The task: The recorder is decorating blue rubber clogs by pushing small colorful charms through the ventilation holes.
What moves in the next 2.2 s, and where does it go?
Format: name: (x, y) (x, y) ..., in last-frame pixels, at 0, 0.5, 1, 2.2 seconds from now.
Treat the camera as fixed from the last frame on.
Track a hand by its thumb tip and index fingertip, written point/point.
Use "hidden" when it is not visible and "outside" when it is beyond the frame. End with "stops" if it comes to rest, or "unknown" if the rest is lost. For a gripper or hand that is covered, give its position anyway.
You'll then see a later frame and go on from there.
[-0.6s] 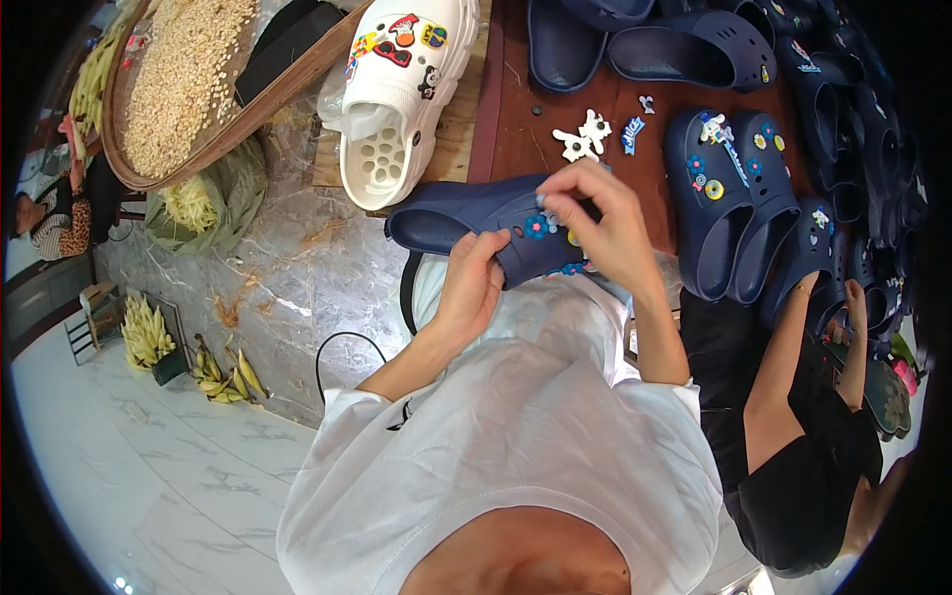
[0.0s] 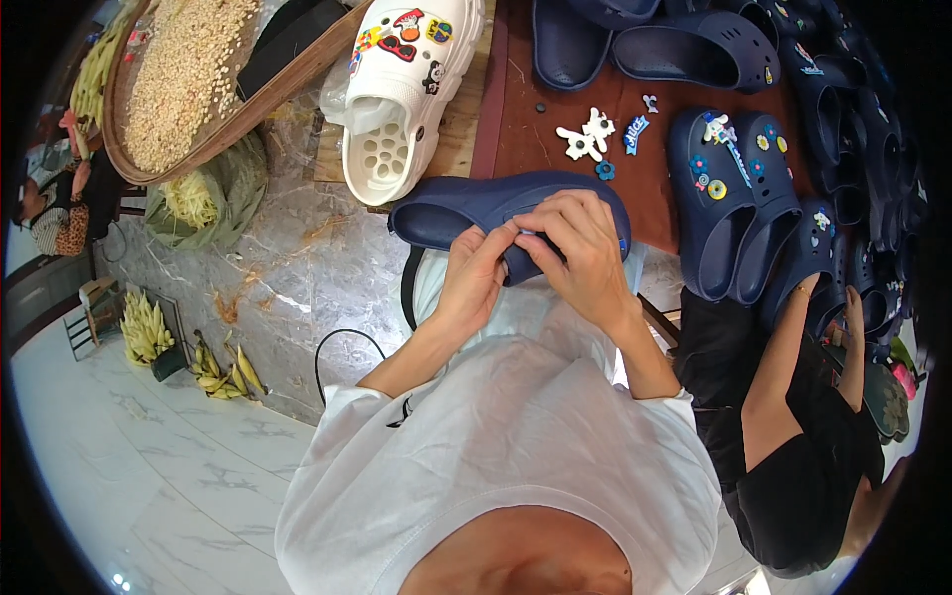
left hand: (508, 218)/(513, 229) (516, 223)/(523, 223) (524, 235)/(528, 219) (517, 224)/(523, 220)

